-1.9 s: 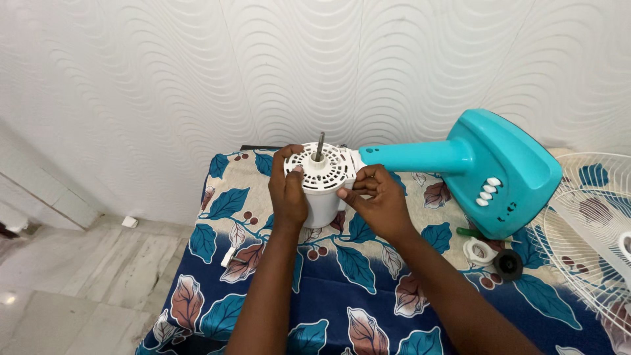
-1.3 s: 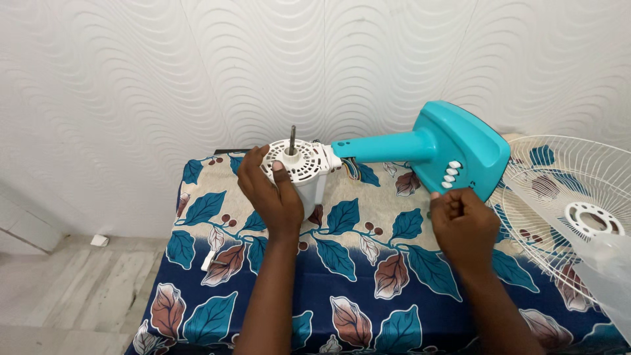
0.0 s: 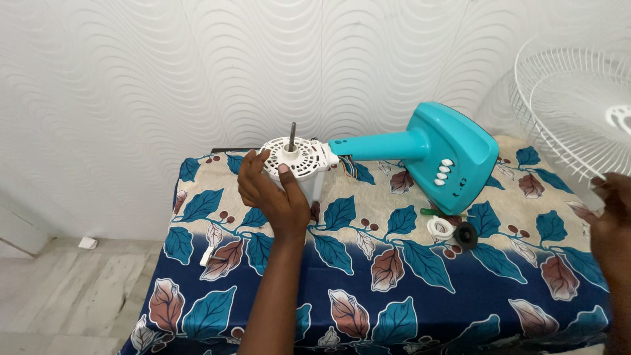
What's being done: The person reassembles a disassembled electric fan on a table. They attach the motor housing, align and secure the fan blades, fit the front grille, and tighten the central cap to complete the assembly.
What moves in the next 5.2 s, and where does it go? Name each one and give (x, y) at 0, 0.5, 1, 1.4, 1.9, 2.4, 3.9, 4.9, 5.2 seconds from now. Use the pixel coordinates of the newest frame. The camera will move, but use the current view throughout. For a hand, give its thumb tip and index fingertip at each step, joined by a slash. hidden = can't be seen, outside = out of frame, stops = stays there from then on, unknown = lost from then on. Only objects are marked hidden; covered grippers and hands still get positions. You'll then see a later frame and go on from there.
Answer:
white wire fan grille: (596, 118) (483, 53) (323, 102) (281, 133) (279, 151) (284, 161) (289, 167) stops
translucent three-blade fan propeller: (613, 153) (573, 91) (400, 119) (352, 143) (350, 154) (349, 155) (347, 133) (344, 125) (346, 131)
left hand: (285, 168)/(265, 152) (262, 162)/(253, 149) (159, 155)/(186, 130) (142, 163)/(158, 142) (144, 176)/(166, 172) (155, 193)/(171, 180) (152, 190)/(180, 180) (148, 191)/(176, 189) (136, 183)/(174, 179)
right hand: (585, 202)/(596, 184) (526, 154)/(514, 143) (401, 193)/(391, 193) (366, 213)/(355, 214) (378, 219)/(370, 219) (389, 219)/(382, 212) (431, 169)/(412, 156) (425, 148)/(421, 137) (426, 163)/(421, 152)

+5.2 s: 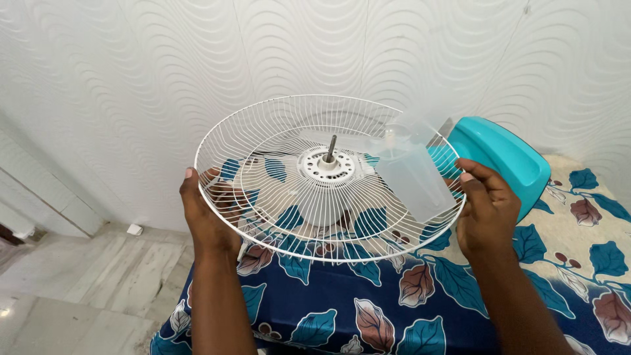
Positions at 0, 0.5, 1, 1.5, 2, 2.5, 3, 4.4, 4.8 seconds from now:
translucent three-blade fan propeller: (393, 139) (395, 144) (395, 148) (403, 168) stops
white plastic lock nut: (472, 247) (472, 247) (472, 247) (472, 247) (462, 246) (474, 157) (329, 137) (327, 154) (321, 156)
left hand: (185, 173)/(217, 172) (181, 165)/(214, 158) (179, 177)/(218, 163) (241, 194)/(255, 192) (224, 196)/(235, 191) (152, 139)/(153, 139) (313, 163)/(307, 124) (308, 186)/(314, 147) (302, 188)/(309, 138)
right hand: (466, 177)/(461, 165) (452, 190)/(451, 177) (471, 200)/(461, 193) (469, 245)/(486, 237) (462, 258)/(466, 246) (472, 184)/(475, 171) (334, 149)/(331, 122) (337, 167)/(333, 151) (330, 175)/(334, 154)

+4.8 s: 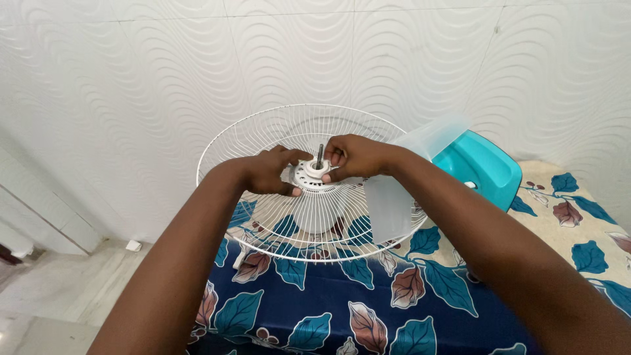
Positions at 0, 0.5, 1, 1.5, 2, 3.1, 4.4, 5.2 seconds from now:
left hand: (300, 198)/(305, 151) (301, 199)/(301, 146) (302, 196)/(303, 143) (302, 190)/(304, 143) (302, 190)/(308, 150) (303, 199)/(304, 163) (300, 202)/(302, 175) (300, 201)/(301, 167)
right hand: (326, 185)/(329, 166) (331, 189)/(329, 161) (332, 188)/(333, 157) (332, 179)/(339, 155) (330, 175)/(328, 152) (332, 186)/(333, 168) (330, 187)/(325, 164) (330, 187)/(319, 159)

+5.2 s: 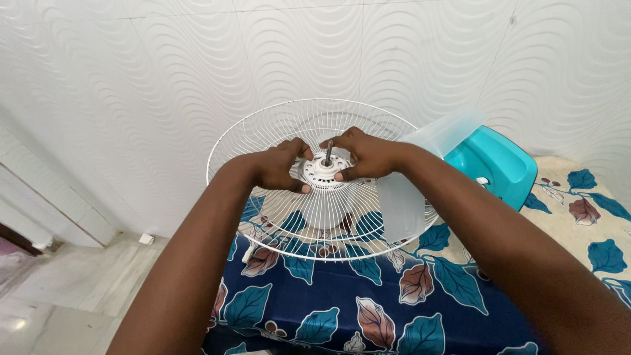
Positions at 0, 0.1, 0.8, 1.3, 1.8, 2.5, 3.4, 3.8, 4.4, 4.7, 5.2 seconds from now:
translucent three-blade fan propeller: (402, 175) (402, 175) (402, 175) (402, 175) (402, 175) (399, 151) (368, 95) (386, 80) (336, 108) (322, 121) (326, 137)
left hand: (307, 195)/(308, 160) (311, 188)/(306, 164) (317, 176)/(310, 162) (313, 178)/(307, 166) (303, 172)/(318, 157) (336, 174)/(304, 166) (309, 172)/(314, 153) (306, 167)/(309, 158) (310, 165)/(311, 155) (309, 166)/(310, 157) (307, 172)/(307, 160)
right hand: (338, 181)/(327, 153) (337, 179)/(323, 152) (344, 176)/(325, 153) (345, 177)/(343, 165) (350, 180)/(343, 167) (372, 146)/(388, 134) (369, 103)/(388, 66) (400, 67)/(416, 42) (354, 114)/(349, 98) (347, 128)/(332, 114) (351, 135)/(329, 122)

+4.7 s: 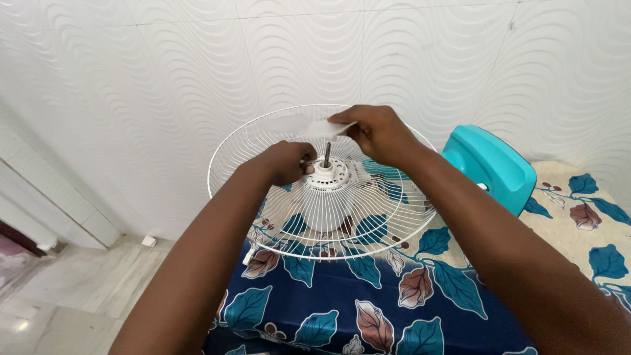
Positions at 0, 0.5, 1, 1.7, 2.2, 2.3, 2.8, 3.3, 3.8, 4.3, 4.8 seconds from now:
translucent three-blade fan propeller: (321, 127) (326, 142) (323, 157) (321, 152) (329, 152) stops
black round blade cap: (488, 270) (488, 270) (488, 270) (488, 270) (488, 270) (488, 270) (488, 270) (488, 270) (488, 270) (487, 267) (410, 146)
left hand: (310, 171)/(310, 162) (308, 177)/(307, 165) (286, 175)/(298, 163) (308, 154)/(290, 157) (303, 148)/(290, 136) (300, 138)/(292, 127) (317, 148)/(308, 134) (319, 162)/(308, 136) stops
right hand: (346, 133)/(331, 121) (351, 141)/(328, 128) (351, 171)/(328, 151) (336, 168)/(326, 151) (344, 166)/(332, 150) (343, 161)/(331, 150) (348, 153)/(332, 151) (392, 151)/(383, 144) (466, 242)/(468, 230) (480, 277)/(470, 263) (411, 154)/(402, 134)

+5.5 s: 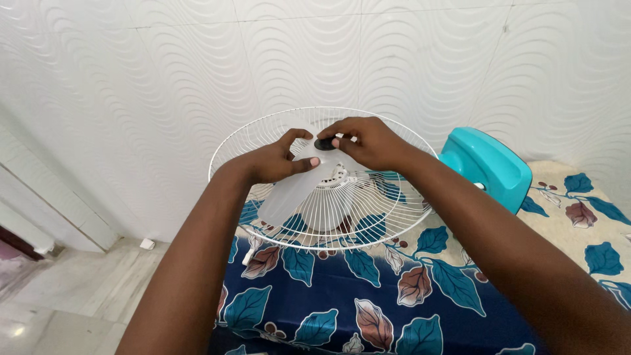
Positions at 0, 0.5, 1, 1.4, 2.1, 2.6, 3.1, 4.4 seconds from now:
right hand: (333, 145)/(321, 134) (325, 149)/(328, 132) (320, 144)/(345, 141) (326, 135)/(349, 141) (326, 144)/(325, 132) (322, 145)/(340, 137) (329, 145)/(323, 124) (324, 144)/(322, 111)

